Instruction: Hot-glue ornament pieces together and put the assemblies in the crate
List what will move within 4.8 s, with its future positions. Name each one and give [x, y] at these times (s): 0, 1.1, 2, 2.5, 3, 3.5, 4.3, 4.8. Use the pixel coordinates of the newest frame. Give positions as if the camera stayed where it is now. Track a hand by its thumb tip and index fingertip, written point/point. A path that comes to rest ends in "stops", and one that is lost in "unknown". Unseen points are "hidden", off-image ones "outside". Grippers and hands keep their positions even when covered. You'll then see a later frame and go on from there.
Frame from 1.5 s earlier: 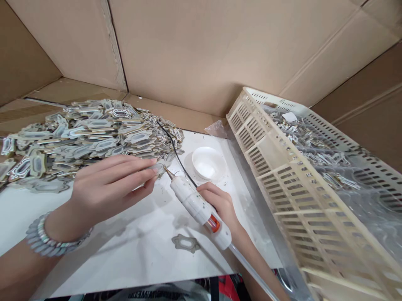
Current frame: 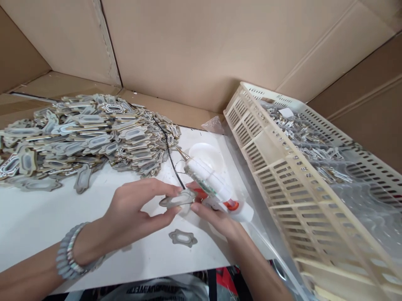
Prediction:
white hot glue gun: [215, 186] [206, 183] [213, 191] [205, 213] [200, 214] [197, 210] [206, 194] [205, 185]
gray oblong ornament piece: [178, 200] [183, 239] [153, 173] [149, 173] [143, 169] [142, 169] [144, 168] [89, 131]
left hand: [178, 201]/[176, 196] [175, 229]/[193, 225] [155, 176]/[157, 173] [149, 180]/[153, 178] [140, 181]/[150, 176] [147, 179]/[150, 179] [146, 171]/[151, 174] [97, 126]/[93, 123]
right hand: [186, 203]/[184, 191] [196, 207]/[180, 205] [198, 195]/[204, 201] [196, 198]/[194, 206] [194, 199]/[191, 207] [193, 198]/[192, 206] [198, 193]/[204, 203] [197, 188]/[206, 198]

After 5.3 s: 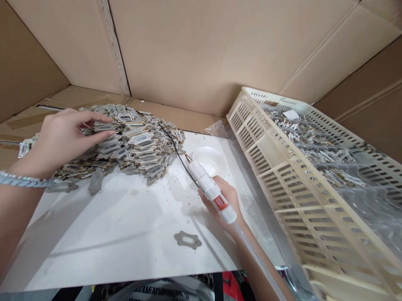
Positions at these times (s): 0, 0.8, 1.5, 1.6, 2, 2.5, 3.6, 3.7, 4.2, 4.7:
left hand: [112, 125]/[108, 121] [122, 117]/[123, 121] [108, 109]/[104, 115] [104, 107]/[100, 112] [89, 110]/[91, 109] [123, 118]/[120, 115] [113, 130]/[113, 138] [111, 130]/[111, 138] [104, 136]/[104, 143] [113, 131]/[103, 118]

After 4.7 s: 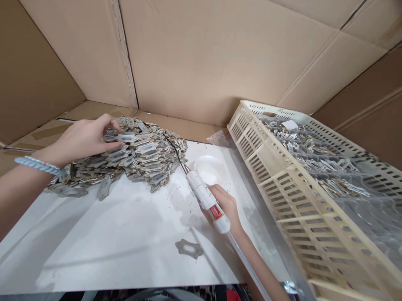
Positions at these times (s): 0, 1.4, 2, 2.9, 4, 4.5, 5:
white hot glue gun: [206, 197] [231, 194] [240, 191] hidden [234, 202] stops
gray oval-window ornament piece: hidden [200, 202] [207, 205] [205, 207] [199, 212] stops
left hand: [124, 141]/[116, 130] [192, 202]/[204, 194] [195, 211]/[205, 203] [191, 212]/[206, 209] [197, 209]/[192, 198] [199, 213]/[187, 201] [195, 202]/[187, 200]
right hand: [203, 202]/[204, 205] [201, 207]/[191, 194] [210, 208]/[198, 204] unknown

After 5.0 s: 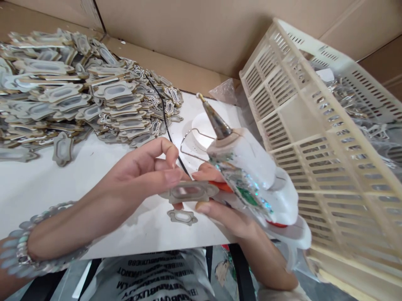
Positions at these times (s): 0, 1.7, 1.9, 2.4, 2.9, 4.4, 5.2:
white hot glue gun: [251, 174] hidden [212, 202] [210, 195] [209, 195] [241, 163] [234, 162]
gray oval-window ornament piece: [188, 191] [142, 128] [134, 128] [125, 133] [123, 133] [64, 35] hidden
left hand: [186, 177]/[174, 172] [145, 134]/[107, 127] [138, 130]/[96, 125] [139, 132]/[96, 128] [137, 135]/[91, 131] [64, 39]/[43, 23] [163, 147]/[171, 153]

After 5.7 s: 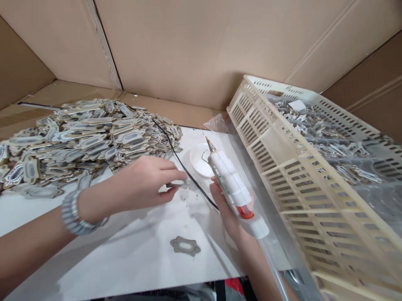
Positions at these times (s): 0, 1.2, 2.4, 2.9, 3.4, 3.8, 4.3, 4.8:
white hot glue gun: [234, 187] [234, 190] [232, 185] [231, 185] [196, 213] [194, 212] [194, 210] [196, 208]
scalloped gray ornament piece: [185, 246] [185, 246] [189, 245] [170, 201] [141, 174] [140, 175] [137, 176] [136, 177]
small gray ornament piece: [177, 183] [63, 91] hidden hidden hidden hidden hidden hidden
left hand: [175, 184]/[184, 183] [69, 100]/[52, 67] [178, 240]/[187, 234] [173, 200]/[181, 196] [146, 174]/[149, 176] [146, 176]/[150, 178] stops
right hand: [210, 185]/[210, 189] [208, 185]/[215, 196] [210, 184]/[212, 191] [209, 186]/[210, 189] [198, 204]/[190, 210] [197, 204]/[190, 211] [197, 203]/[190, 211] [200, 205]/[192, 208]

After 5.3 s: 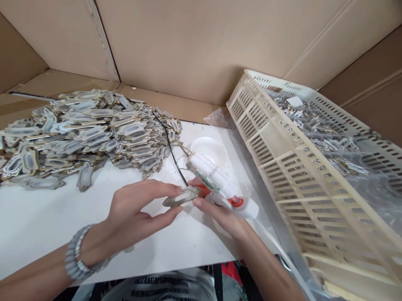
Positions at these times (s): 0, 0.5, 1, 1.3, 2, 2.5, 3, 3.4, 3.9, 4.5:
white hot glue gun: [217, 181] [216, 182] [222, 173] [231, 166] [221, 181] [192, 196] [191, 192] [190, 192] [209, 184] [208, 183]
scalloped gray ornament piece: [182, 197] [194, 228] [192, 225] [162, 183] [151, 169] [172, 186] [172, 188] [172, 188] [181, 181] [182, 184]
left hand: [178, 201]/[176, 193] [174, 232]/[202, 222] [181, 210]/[193, 208] [161, 187]/[165, 178] [158, 168]/[160, 159] [174, 181]/[176, 182] [178, 180]/[178, 183] [179, 180]/[178, 185] [185, 180]/[186, 177] [187, 181]/[187, 180]
right hand: [189, 196]/[187, 187] [208, 219]/[190, 214] [209, 192]/[200, 196] [214, 179]/[211, 186] [194, 188]/[200, 190] [172, 200]/[178, 197] [178, 197]/[176, 196] [182, 196]/[177, 195] [190, 185]/[193, 191] [190, 185]/[194, 189]

